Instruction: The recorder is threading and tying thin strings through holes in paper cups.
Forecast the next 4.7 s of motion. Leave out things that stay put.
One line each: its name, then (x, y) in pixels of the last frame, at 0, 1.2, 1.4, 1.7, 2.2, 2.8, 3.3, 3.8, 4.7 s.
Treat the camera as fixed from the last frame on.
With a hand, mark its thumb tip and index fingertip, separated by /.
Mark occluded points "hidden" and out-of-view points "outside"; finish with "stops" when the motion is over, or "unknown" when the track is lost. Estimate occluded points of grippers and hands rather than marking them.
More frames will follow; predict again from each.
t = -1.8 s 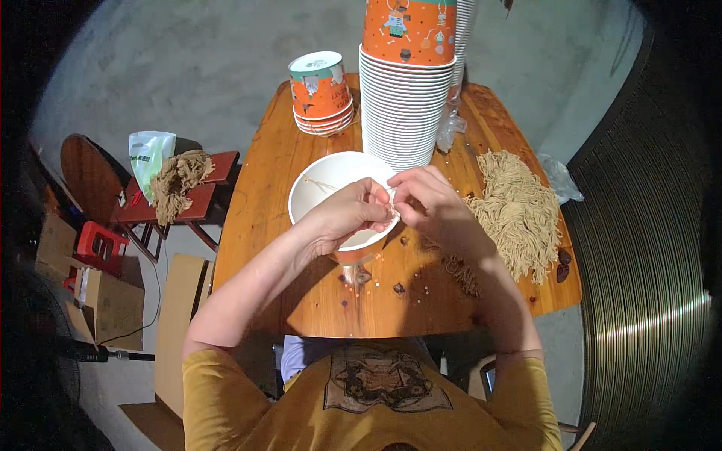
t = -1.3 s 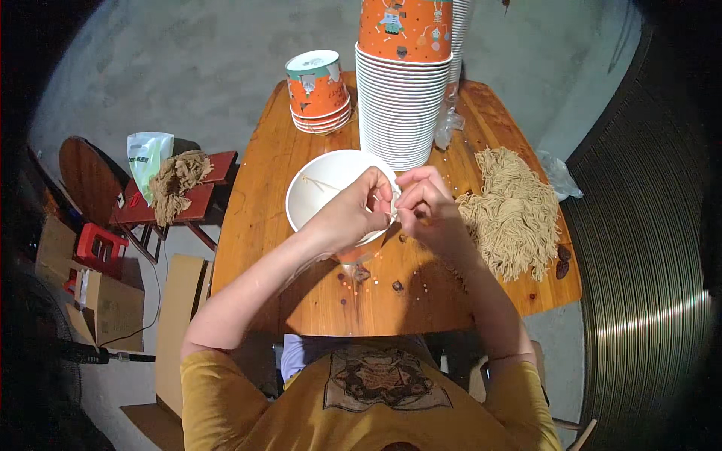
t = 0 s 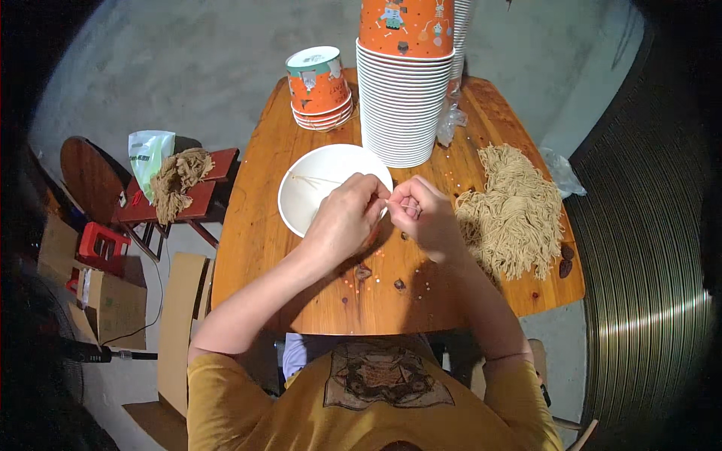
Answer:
thin beige string: (327, 180) (321, 182) (319, 182) (317, 181) (320, 179) (321, 179) (327, 182) (311, 180) (325, 182)
left hand: (380, 204)/(377, 197) (384, 202)/(378, 178) (379, 204)/(374, 179) (380, 202)/(373, 178) (381, 203)/(375, 177) (383, 204)/(379, 181) (381, 202)/(380, 190) (379, 198)/(377, 198) (377, 201)/(375, 191)
right hand: (392, 205)/(398, 201) (393, 202)/(395, 200) (392, 204)/(396, 198) (393, 209)/(396, 202) (392, 193)/(390, 201) (392, 196)/(393, 200) (394, 190)/(392, 200) (398, 190)/(395, 200) (399, 203)/(398, 196)

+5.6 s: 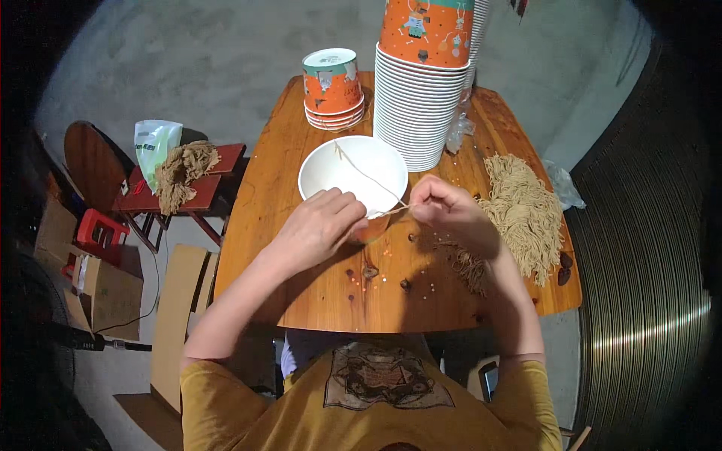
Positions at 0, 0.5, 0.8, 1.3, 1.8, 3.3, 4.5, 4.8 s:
orange paper cup: (353, 188) (359, 190) (363, 195) (334, 216) (268, 156) (334, 77) stops
orange paper cup: (426, 30) (426, 30) (426, 30) (426, 30) (426, 30) (426, 30) outside (348, 154)
thin beige string: (380, 185) (379, 171) (380, 200) (377, 185) (321, 158) hidden hidden hidden
left hand: (359, 227)/(358, 217) (383, 222)/(381, 215) (363, 233)/(358, 229) (319, 205)/(318, 194) (255, 82)/(260, 89) (288, 156)/(297, 153) outside (347, 168)/(351, 89)
right hand: (413, 209)/(413, 211) (403, 206)/(401, 205) (402, 189)/(403, 186) (398, 207)/(395, 191) (329, 142)/(328, 146) (343, 134)/(346, 123) (483, 4)/outside (500, 204)/(497, 197)

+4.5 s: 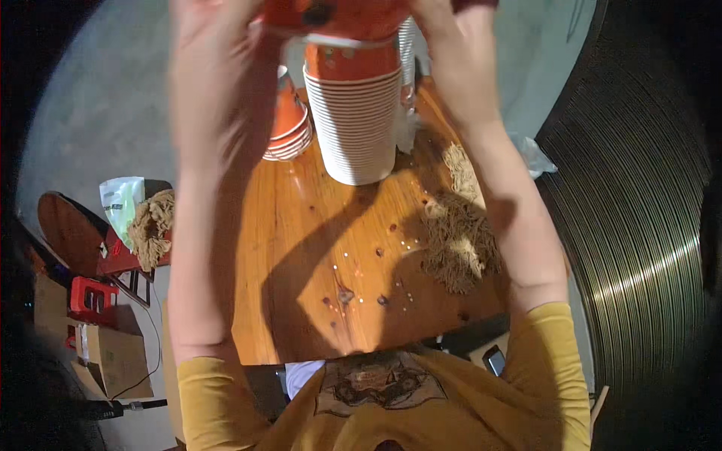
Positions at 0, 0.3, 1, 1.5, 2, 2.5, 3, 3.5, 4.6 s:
orange paper cup: (336, 14) (278, 211) (284, 235) stops
thin beige string: hidden hidden (412, 247) (362, 288) (327, 271) (398, 261) (398, 269) (396, 260) (392, 258)
left hand: outside (281, 225)/(261, 146) (358, 268)/(352, 229) (343, 302)/(352, 294) (283, 276)/(289, 258) (313, 275)/(315, 258) (313, 274)/(309, 266) (303, 258)/(308, 235) (303, 253)/(311, 223)
right hand: (381, 4)/outside (460, 202)/(455, 195) (434, 248)/(432, 242) (355, 292)/(359, 285) (335, 271)/(337, 268) (330, 269)/(332, 267) (330, 270)/(333, 273) (325, 257)/(336, 250) (323, 243)/(328, 239)

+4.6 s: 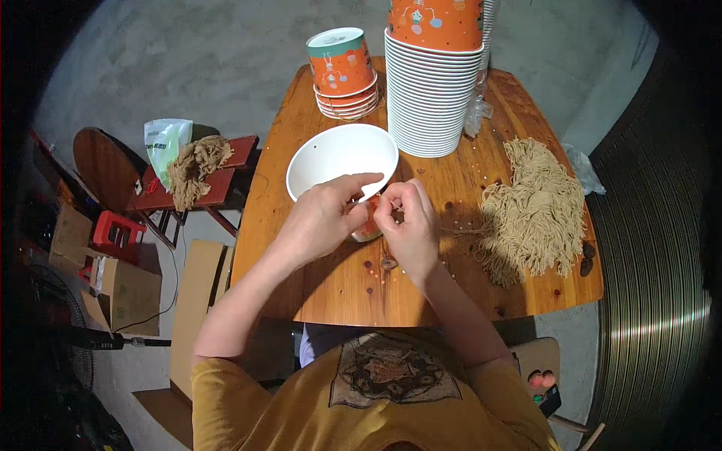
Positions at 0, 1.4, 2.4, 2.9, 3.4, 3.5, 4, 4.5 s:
thin beige string: (450, 230) (397, 178) (413, 205) (408, 195) (398, 189) (400, 178) (442, 195) (397, 185)
left hand: (359, 205)/(373, 177) (388, 184)/(386, 184) (403, 187)/(410, 192) (402, 186)/(407, 190) (397, 184)/(403, 185) (396, 184)/(402, 183) (394, 186)/(399, 183) (393, 193)/(390, 175)
right hand: (382, 201)/(389, 196) (394, 180)/(391, 184) (399, 158)/(395, 155) (406, 208)/(409, 207) (394, 196)/(395, 205) (402, 184)/(400, 201) (417, 161)/(409, 175) (400, 183)/(401, 184)

